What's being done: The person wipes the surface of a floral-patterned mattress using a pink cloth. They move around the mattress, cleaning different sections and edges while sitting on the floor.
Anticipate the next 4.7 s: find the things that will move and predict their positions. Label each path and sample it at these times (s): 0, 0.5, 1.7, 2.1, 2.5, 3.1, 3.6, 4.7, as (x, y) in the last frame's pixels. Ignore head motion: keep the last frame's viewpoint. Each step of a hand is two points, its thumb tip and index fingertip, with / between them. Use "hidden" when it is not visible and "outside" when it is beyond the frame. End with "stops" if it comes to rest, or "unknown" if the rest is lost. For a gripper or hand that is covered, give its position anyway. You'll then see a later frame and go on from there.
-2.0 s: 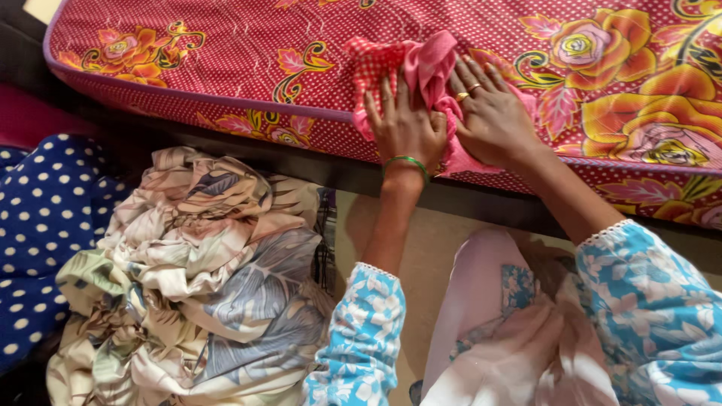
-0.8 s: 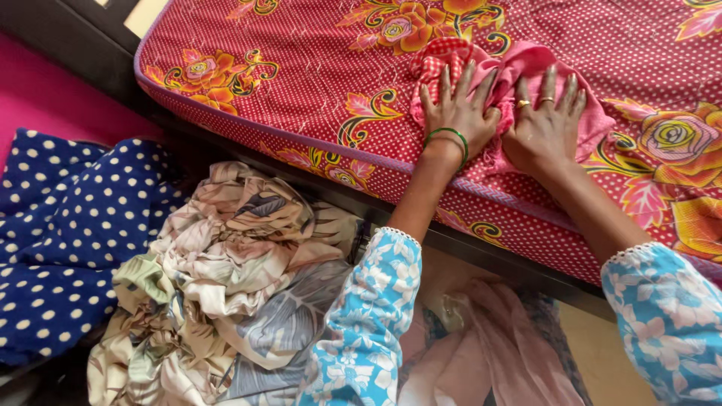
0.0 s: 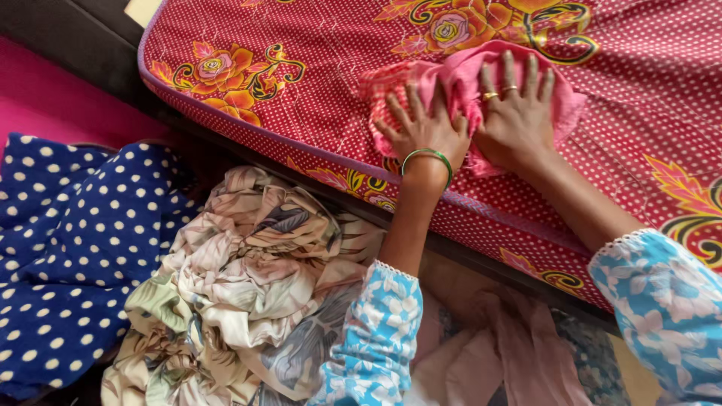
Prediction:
pink cleaning cloth with red checked patch: (468, 99) (433, 94) (346, 85) (283, 88) (336, 52) (274, 52) (272, 1) (190, 83)
left hand: (459, 117)/(434, 86) (421, 112)/(403, 75) (344, 103)/(337, 90) (288, 99)/(251, 86) (332, 65)/(327, 49) (273, 70)/(264, 48) (267, 21)/outside (202, 92)/(164, 98)
right hand: (464, 112)/(484, 63) (432, 105)/(457, 59) (344, 98)/(363, 54) (291, 101)/(284, 63) (334, 61)/(364, 19) (278, 54)/(285, 21) (266, 11)/outside (206, 93)/(184, 63)

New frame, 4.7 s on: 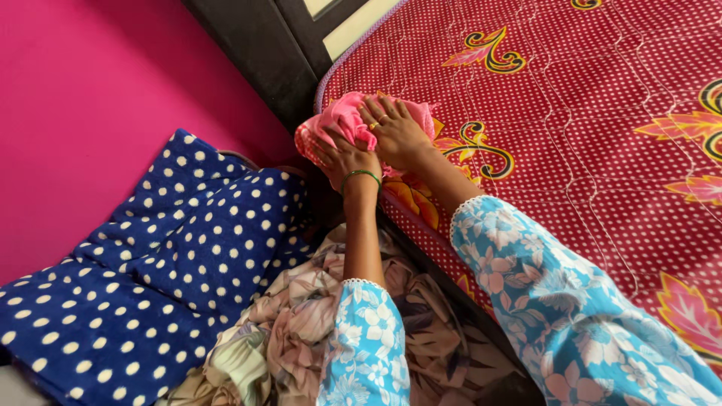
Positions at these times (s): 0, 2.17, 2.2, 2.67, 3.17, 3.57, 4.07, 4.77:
pink cleaning cloth with red checked patch: (355, 126) hidden hidden hidden outside outside outside outside

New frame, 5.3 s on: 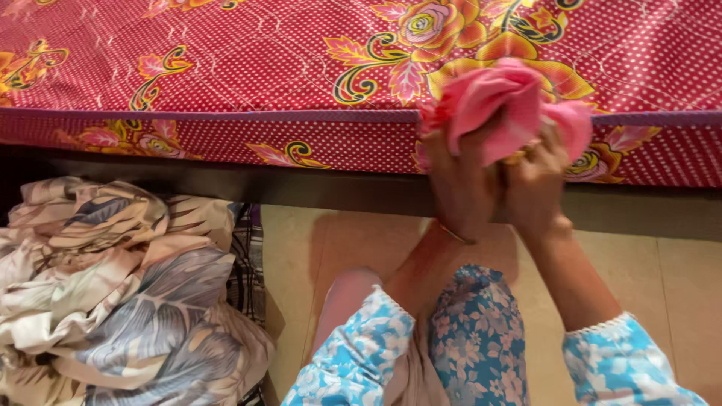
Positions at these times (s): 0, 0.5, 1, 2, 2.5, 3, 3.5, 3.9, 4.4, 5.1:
pink cleaning cloth with red checked patch: (505, 111) (572, 112) (639, 121) outside outside outside (691, 215) (614, 199) (678, 197) outside
left hand: (499, 143)/(490, 112) (545, 145)/(544, 99) (611, 152)/(620, 101) outside outside outside (668, 254)/(703, 228) (553, 234)/(607, 201) (637, 202)/(683, 164) outside
right hand: (488, 145)/(492, 124) (557, 142)/(564, 116) (619, 152)/(632, 134) outside outside outside (698, 268)/outside (582, 253)/(617, 247) (673, 215)/(717, 220) outside

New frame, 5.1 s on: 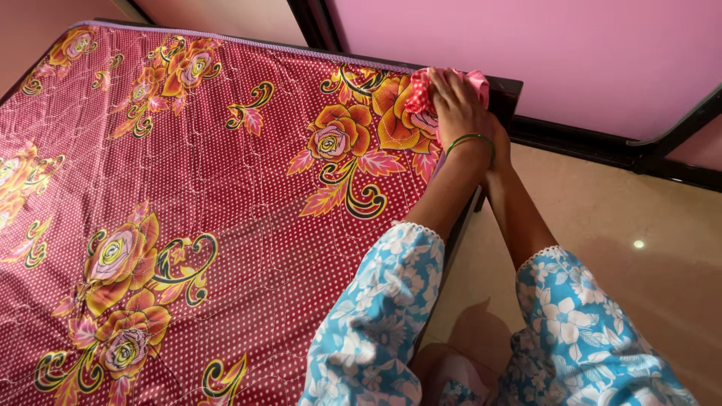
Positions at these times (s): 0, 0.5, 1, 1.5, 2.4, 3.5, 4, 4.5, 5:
pink cleaning cloth with red checked patch: (451, 92) (445, 92) (443, 103) (289, 160) (381, 86) (231, 165) (194, 171) (251, 100) (193, 196)
left hand: (478, 107)/(460, 74) (468, 95)/(473, 71) (435, 112)/(438, 85) (312, 140)/(304, 133) (358, 78)/(366, 75) (224, 160)/(198, 157) (199, 158)/(177, 159) (256, 91)/(232, 98) (198, 193)/(167, 203)
right hand: (483, 116)/(467, 108) (476, 107)/(465, 106) (449, 122)/(449, 100) (336, 182)/(333, 153) outside/(397, 5) (305, 69)/(280, 57) (291, 48)/(287, 40) (291, 44)/(287, 38) (295, 53)/(286, 44)

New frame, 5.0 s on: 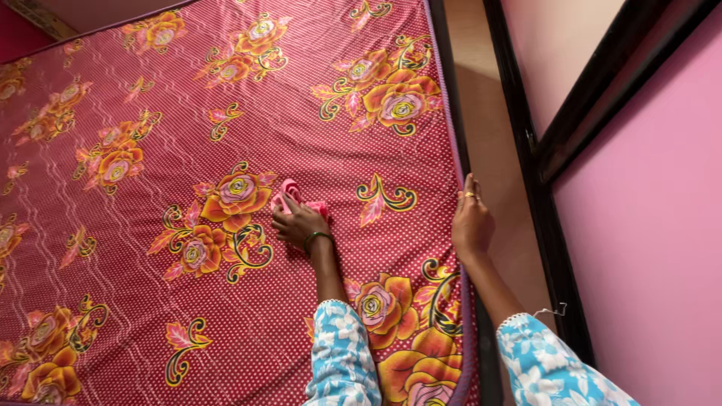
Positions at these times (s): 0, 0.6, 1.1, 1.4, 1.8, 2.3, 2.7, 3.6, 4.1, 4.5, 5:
pink cleaning cloth with red checked patch: (296, 203) (286, 194) (329, 180) (301, 201) (284, 217) (285, 218) (259, 193) (321, 135) (231, 204) (230, 205) (239, 196)
left hand: (299, 205)/(278, 194) (293, 186)/(281, 187) (336, 186)/(319, 167) (311, 205)/(295, 188) (293, 222)/(273, 208) (291, 224)/(273, 212) (280, 193)/(258, 186) (297, 152)/(294, 139) (246, 205)/(226, 206) (246, 207)/(226, 207) (250, 201)/(230, 199)
right hand: (463, 195)/(472, 174) (431, 135)/(448, 110) (446, 135)/(455, 115) (452, 137)/(458, 115) (430, 144)/(434, 121) (425, 149)/(421, 125) (340, 125)/(343, 104) (333, 120)/(328, 111) (337, 130)/(328, 121) (327, 125)/(318, 120) (326, 120)/(318, 115)

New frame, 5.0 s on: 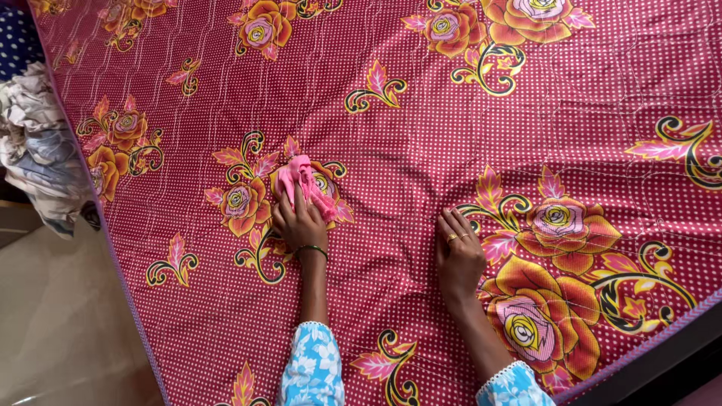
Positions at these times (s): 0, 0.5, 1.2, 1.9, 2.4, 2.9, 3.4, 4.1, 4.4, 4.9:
pink cleaning cloth with red checked patch: (305, 187) (390, 180) (442, 161) (414, 152) (340, 143) (557, 78) (322, 148) (463, 150) (444, 181) (481, 173)
left hand: (308, 202)/(295, 184) (393, 197)/(389, 181) (442, 166)/(442, 147) (391, 166)/(391, 159) (344, 153)/(330, 147) (530, 99)/(560, 63) (330, 143)/(315, 133) (468, 164)/(474, 141) (465, 190)/(458, 160) (482, 193)/(476, 171)
right hand: (440, 227)/(440, 213) (440, 222)/(450, 201) (532, 193)/(558, 173) (445, 161)/(450, 132) (369, 158)/(363, 139) (521, 116)/(537, 102) (350, 159)/(338, 139) (475, 181)/(472, 178) (472, 208)/(468, 190) (493, 206)/(491, 188)

